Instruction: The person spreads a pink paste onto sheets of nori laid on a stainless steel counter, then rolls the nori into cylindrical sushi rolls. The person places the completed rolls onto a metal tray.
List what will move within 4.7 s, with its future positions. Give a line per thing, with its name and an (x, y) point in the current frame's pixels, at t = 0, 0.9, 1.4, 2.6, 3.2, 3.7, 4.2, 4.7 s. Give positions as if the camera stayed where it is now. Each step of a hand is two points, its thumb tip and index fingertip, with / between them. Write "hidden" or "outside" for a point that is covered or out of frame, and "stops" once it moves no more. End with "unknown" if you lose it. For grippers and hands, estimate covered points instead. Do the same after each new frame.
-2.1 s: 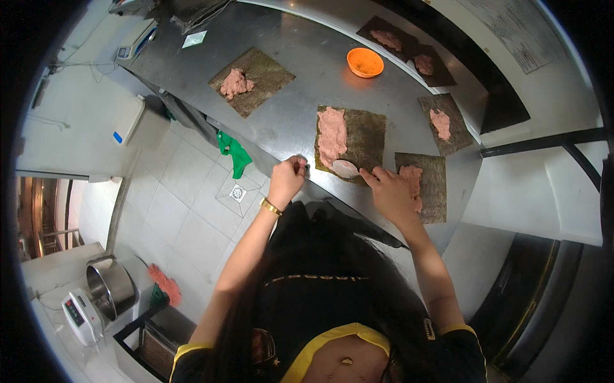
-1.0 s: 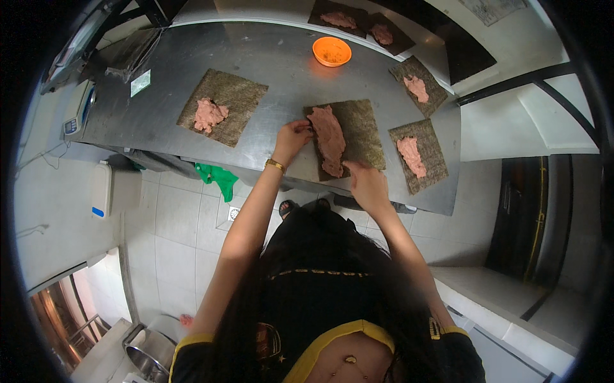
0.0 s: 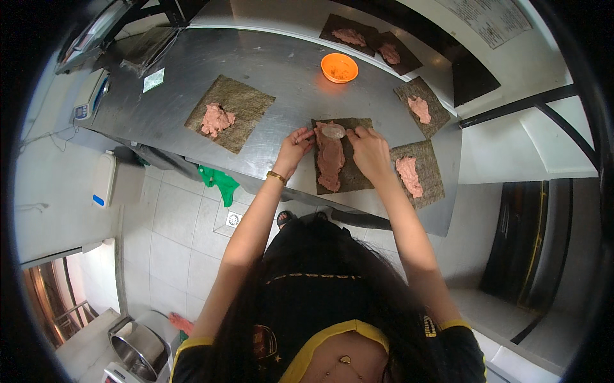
metal spoon: (337, 131) (347, 121) (339, 125) (329, 127) (341, 128) (337, 145) (334, 167) (333, 139)
left hand: (308, 139)/(306, 127) (313, 135)/(312, 131) (309, 134)/(306, 129) (310, 132)/(307, 128) (308, 133)/(307, 129) (311, 140)/(311, 142) stops
right hand: (356, 141)/(351, 132) (367, 129)/(359, 123) (362, 129)/(353, 126) (353, 126)/(344, 122) (361, 132)/(355, 129) (361, 150)/(350, 144) (355, 168)/(347, 162) (355, 143)/(345, 137)

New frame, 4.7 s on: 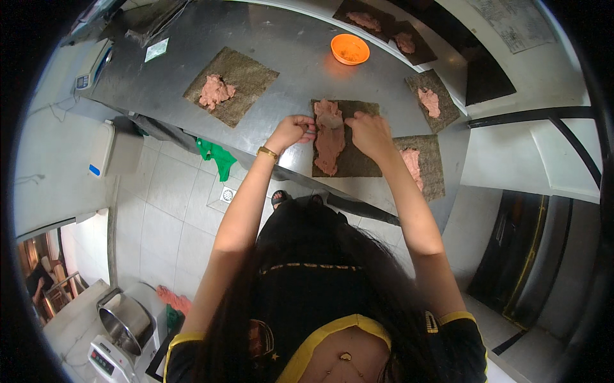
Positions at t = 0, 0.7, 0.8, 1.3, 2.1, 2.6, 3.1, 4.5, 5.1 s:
metal spoon: (335, 122) (333, 167) (332, 168) (353, 165) (345, 157) (335, 128) (338, 142) (335, 107) (359, 107)
left hand: (305, 127)/(313, 123) (308, 165)/(308, 153) (309, 167)/(308, 152) (307, 167)/(308, 151) (305, 145)/(306, 137) (305, 122)/(310, 119) (305, 118)/(308, 114) (311, 108)/(306, 104) (309, 107)/(302, 104)
right hand: (358, 128)/(348, 120) (354, 175)/(350, 169) (354, 177)/(350, 170) (382, 171)/(368, 163) (373, 161)/(361, 157) (359, 132)/(349, 124) (361, 142)/(350, 139) (359, 110)/(350, 107) (380, 115)/(370, 110)

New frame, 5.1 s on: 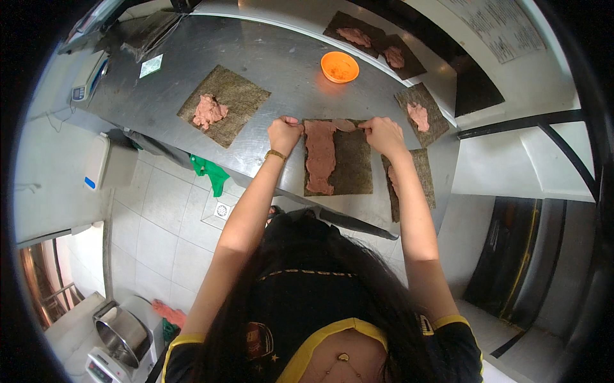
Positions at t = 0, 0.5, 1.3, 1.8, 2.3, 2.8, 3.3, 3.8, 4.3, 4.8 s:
metal spoon: (349, 125) (331, 157) (325, 179) (321, 173) (332, 183) (333, 176) (322, 189) (343, 189) (333, 186) (334, 168)
left hand: (300, 126)/(294, 122) (300, 124)/(294, 121) (300, 124)/(297, 122) (300, 146)/(302, 149) (296, 167)/(302, 168) (298, 189)/(298, 180) stops
right hand: (369, 132)/(360, 128) (354, 163)/(344, 158) (350, 185)/(339, 181) (342, 181)/(336, 178) (354, 194)/(350, 192) (350, 187)/(347, 179) (341, 201)/(339, 193) (363, 195)/(356, 185) (353, 197)/(348, 191) (359, 177)/(347, 170)

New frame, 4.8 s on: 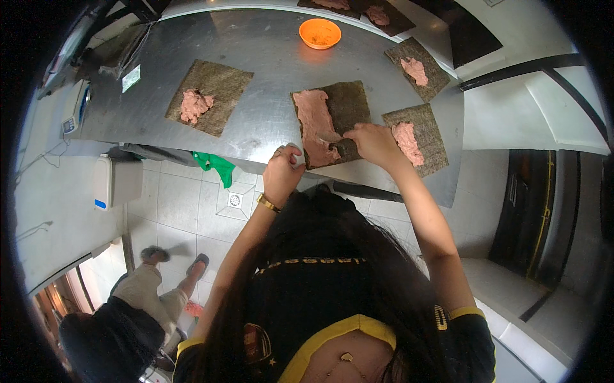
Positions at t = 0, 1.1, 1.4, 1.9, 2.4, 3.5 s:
metal spoon: (333, 137) (318, 105) (316, 92) (313, 86) (315, 88) (323, 94)
left hand: (301, 167)/(297, 154) (301, 167)/(297, 155) (300, 165)/(300, 154) (290, 106)/(278, 100) stops
right hand: (361, 141)/(347, 136) (344, 103)/(331, 97) (336, 92)/(330, 91) (336, 91)/(328, 88) (335, 92)/(329, 89) (346, 94)/(339, 93)

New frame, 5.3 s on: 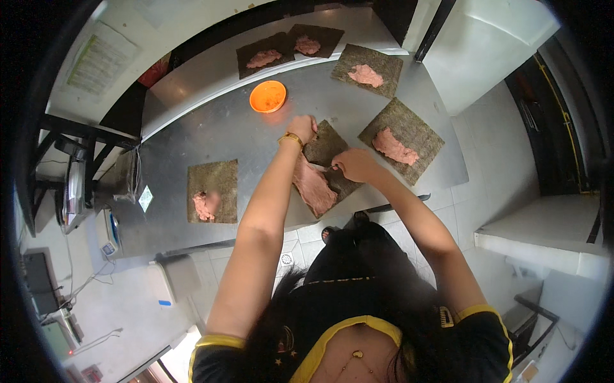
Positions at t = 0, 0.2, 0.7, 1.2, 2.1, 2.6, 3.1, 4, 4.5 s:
metal spoon: (321, 169) (333, 181) (334, 167) (335, 195) (321, 167) (335, 153) (323, 154) (301, 132) (285, 137)
left hand: (312, 132)/(314, 131) (313, 131)/(313, 128) (298, 132)/(298, 125) (288, 198)/(286, 190) (283, 193)/(281, 183) (364, 220)/(358, 200) (388, 217)/(369, 183) (380, 210)/(369, 183) (378, 209)/(369, 183)
right hand: (341, 169)/(336, 168) (354, 181)/(350, 181) (358, 169)/(351, 168) (359, 197)/(347, 190) (347, 168)/(333, 163) (364, 163)/(349, 159) (344, 162)/(330, 158) (311, 114)/(302, 121) (301, 119)/(290, 124)

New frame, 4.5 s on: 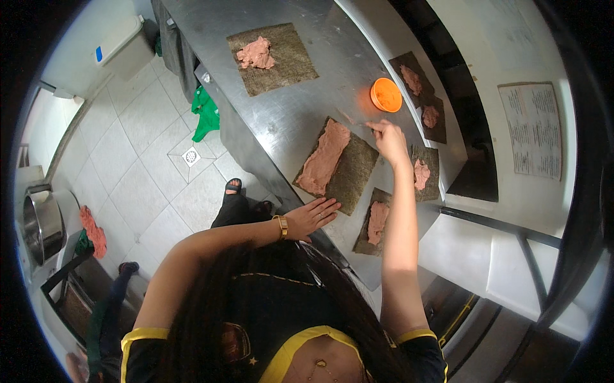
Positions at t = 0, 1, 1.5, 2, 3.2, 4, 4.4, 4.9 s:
metal spoon: (353, 122) (363, 144) (340, 164) (321, 198) (308, 194) (319, 203) (336, 182) (311, 181)
right hand: (377, 133)/(368, 123) (374, 169)/(367, 156) (348, 187)/(345, 175) (331, 229)/(328, 215) (314, 215)/(318, 206) (334, 230)/(331, 214) (346, 208)/(342, 192) (325, 203)/(326, 191)

